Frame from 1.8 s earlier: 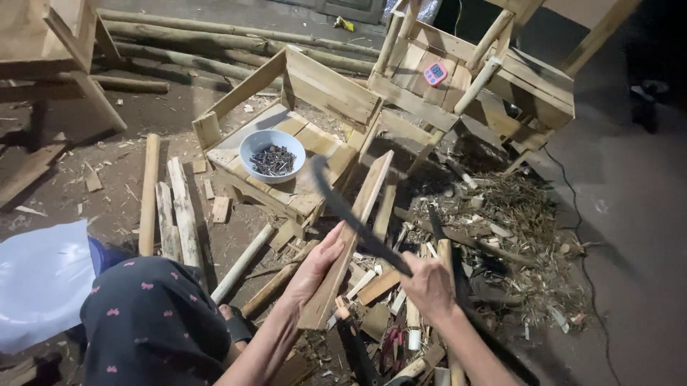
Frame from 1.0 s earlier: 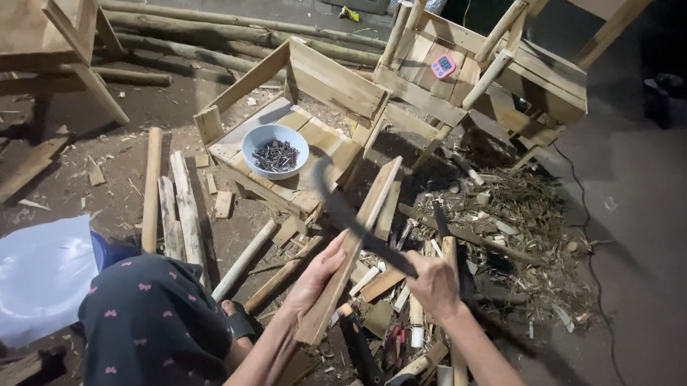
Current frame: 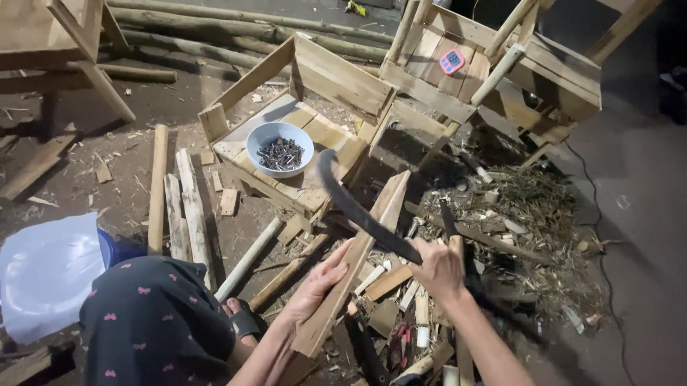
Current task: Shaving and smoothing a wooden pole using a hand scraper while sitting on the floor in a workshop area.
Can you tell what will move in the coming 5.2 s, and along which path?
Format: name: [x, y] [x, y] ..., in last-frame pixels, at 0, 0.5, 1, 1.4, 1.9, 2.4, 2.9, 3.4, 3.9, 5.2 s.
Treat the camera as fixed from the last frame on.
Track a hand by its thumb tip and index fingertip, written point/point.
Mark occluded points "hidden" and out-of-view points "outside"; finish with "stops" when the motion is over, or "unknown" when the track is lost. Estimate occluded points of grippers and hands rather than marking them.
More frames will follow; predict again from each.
curved long-handled machete: [401, 248] [435, 217] [352, 303] [355, 304] [368, 273] [369, 286] [403, 246] [398, 250] [430, 233] [477, 227]
flat wooden plank: [352, 263] [355, 273] [333, 238] [327, 236] [329, 231] [336, 233] [343, 248] [348, 254] [359, 264] [375, 286]
left hand: [349, 268]/[353, 240] [350, 278]/[357, 246] [324, 248]/[329, 226] [319, 240]/[327, 219] [320, 241]/[323, 222] [327, 241]/[330, 222] [339, 252]/[340, 226] [351, 256]/[350, 230] [357, 265]/[357, 236] [359, 292]/[369, 256]
right hand: [417, 241]/[414, 242] [440, 230]/[438, 236] [366, 285]/[371, 293] [356, 294]/[365, 304] [375, 291]/[376, 281] [382, 288]/[378, 274] [414, 261]/[411, 262] [412, 262]/[410, 246] [430, 250]/[433, 250] [477, 236]/[473, 246]

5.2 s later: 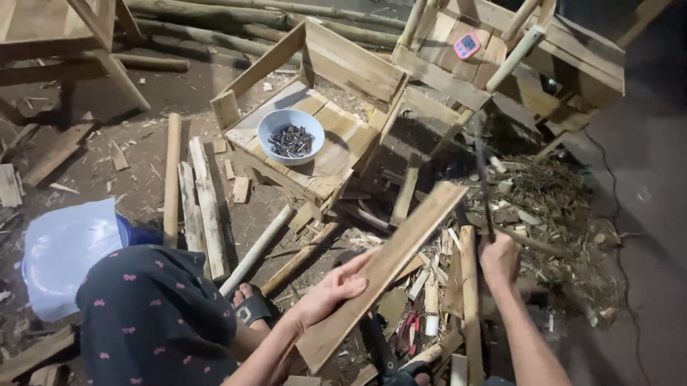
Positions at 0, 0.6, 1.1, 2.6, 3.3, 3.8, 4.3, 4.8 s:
curved long-handled machete: [488, 220] [486, 225] [478, 224] [483, 242] [479, 240] [481, 237] [469, 234] [452, 237]
flat wooden plank: [383, 274] [324, 183] stops
pale knotty wooden pole: [207, 205] [207, 205] [210, 209] [238, 220] [215, 206] [320, 336] [359, 342] [382, 273]
left hand: [367, 279]/[378, 245] [322, 181]/[322, 167] [228, 259]/[219, 261] [253, 249]/[254, 252] [255, 214]/[234, 197] [307, 267]/[315, 272] [357, 313]/[368, 324] [364, 213]/[379, 229]
right hand: [488, 228]/[483, 239] [473, 230]/[471, 261] [464, 232]/[460, 259] [472, 251]/[472, 271] [467, 244]/[464, 270] [469, 244]/[467, 258] [460, 248]/[460, 266] [453, 250]/[460, 251]

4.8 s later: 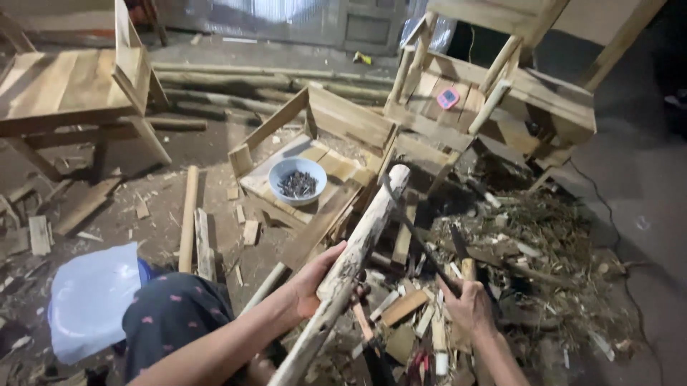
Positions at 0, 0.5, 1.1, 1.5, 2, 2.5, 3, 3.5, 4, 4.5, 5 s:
curved long-handled machete: [438, 270] [416, 291] [398, 292] [403, 285] [410, 264] [426, 258] [452, 251] [400, 276] [420, 263] [392, 291] [408, 269]
pale knotty wooden pole: [339, 284] [348, 273] [343, 279] [347, 284] [339, 285] [345, 294] [349, 297] [330, 295] [329, 300] [332, 293] [304, 316]
left hand: [345, 246]/[360, 261] [354, 238]/[374, 253] [353, 239]/[372, 258] [354, 253]/[371, 269] [346, 255]/[367, 276] [339, 277]/[361, 290] [334, 290]/[355, 302] [327, 280]/[346, 292] [326, 280]/[348, 277] [342, 299]/[338, 262] [317, 303]/[328, 292]
right hand: [440, 283]/[447, 285] [424, 290]/[424, 302] [412, 289]/[411, 280] [415, 280]/[418, 273] [428, 279]/[422, 262] [441, 274]/[436, 265] [456, 269]/[460, 279] [407, 278]/[412, 279] [430, 276]/[434, 272] [404, 283]/[408, 293] [404, 279]/[411, 275]

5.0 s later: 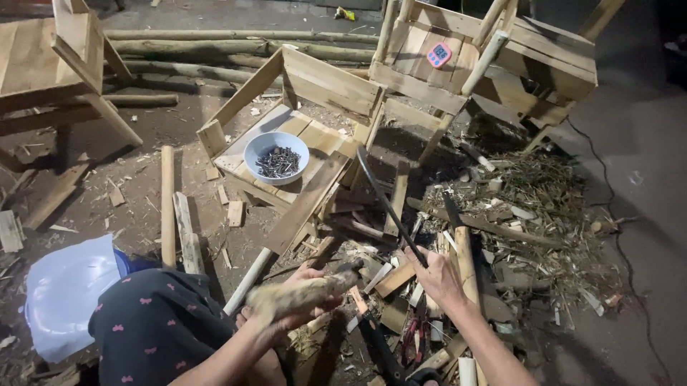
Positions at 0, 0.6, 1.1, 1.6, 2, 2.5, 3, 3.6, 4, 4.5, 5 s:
curved long-handled machete: [410, 242] [413, 251] [433, 247] [416, 251] [386, 264] [356, 276] [361, 292] [366, 299] [357, 288] [375, 295] [366, 298]
pale knotty wooden pole: [304, 295] [313, 256] [322, 258] [322, 255] [345, 266] [334, 254] stops
left hand: [316, 281]/[328, 269] [278, 232]/[303, 229] [325, 243]/[312, 207] [308, 205]/[298, 205] [319, 231]/[313, 232] [305, 227]/[296, 229] [298, 230]/[294, 230] [293, 231]/[290, 230] [289, 228]/[284, 231] [280, 225]/[275, 228] [290, 231]/[285, 230]
right hand: [406, 253]/[413, 248] [408, 258]/[415, 274] [433, 262]/[440, 252] [407, 260]/[407, 269] [390, 284]/[392, 287] [364, 297]/[363, 315] [360, 298]/[364, 310] [364, 305]/[372, 323] [357, 297]/[361, 312] [368, 310]/[372, 317] [361, 310]/[364, 320]

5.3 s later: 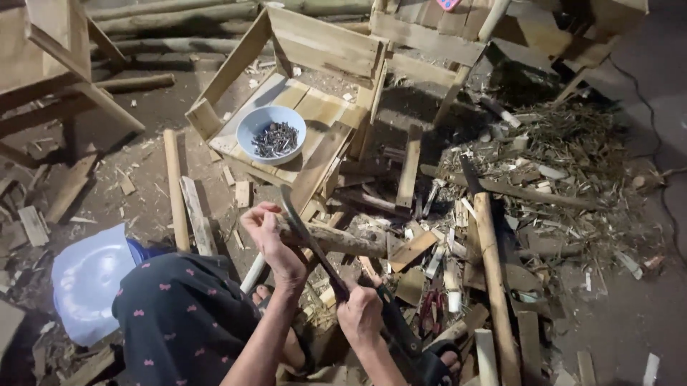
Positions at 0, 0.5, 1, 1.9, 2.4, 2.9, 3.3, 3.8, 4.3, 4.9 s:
curved long-handled machete: [335, 279] [337, 278] [367, 266] [361, 267] [365, 262] [366, 262] [367, 256] [375, 262] [369, 268] [366, 272]
pale knotty wooden pole: [327, 238] [327, 237] [331, 243] [340, 232] [336, 239] [337, 239] [335, 236] [338, 245] stops
left hand: [270, 216]/[267, 213] [272, 209]/[272, 207] [283, 208]/[296, 218] [299, 209]/[302, 218] [273, 210]/[306, 224] [272, 218]/[306, 226] [270, 219]/[305, 227] [269, 223]/[305, 230] [269, 223]/[307, 229] [265, 223]/[301, 231]
right hand: [346, 284]/[347, 277] [339, 284]/[354, 288] [362, 269]/[367, 264] [368, 280]/[368, 273] [390, 275]/[375, 259] [368, 285]/[370, 264] [365, 271]/[368, 267] [375, 273]/[374, 271] [370, 275]/[369, 271] [364, 283]/[366, 274]

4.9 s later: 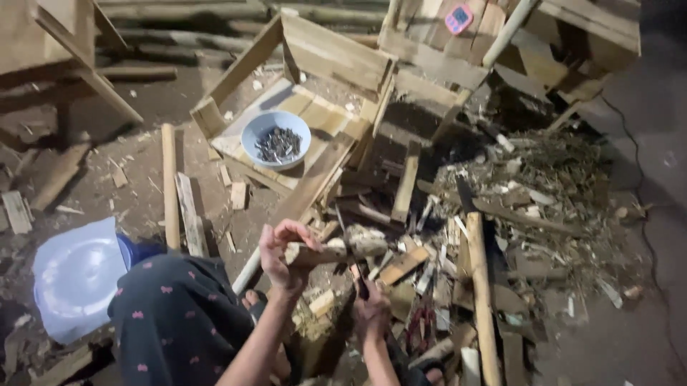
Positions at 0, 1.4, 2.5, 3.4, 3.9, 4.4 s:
curved long-handled machete: [359, 279] [358, 265] [380, 283] [380, 277] [380, 279] [376, 283]
pale knotty wooden pole: [335, 251] [330, 243] [342, 255] [338, 252] [332, 254] [334, 285]
left hand: [267, 225]/[302, 235] [255, 225]/[290, 231] [276, 229]/[310, 236] [278, 229]/[308, 237] [261, 229]/[307, 227] [346, 266]/[356, 263]
right hand: [357, 290]/[359, 280] [361, 280]/[360, 273] [375, 290]/[379, 297] [379, 284]/[381, 295] [378, 282]/[381, 303] [375, 298]/[380, 285]

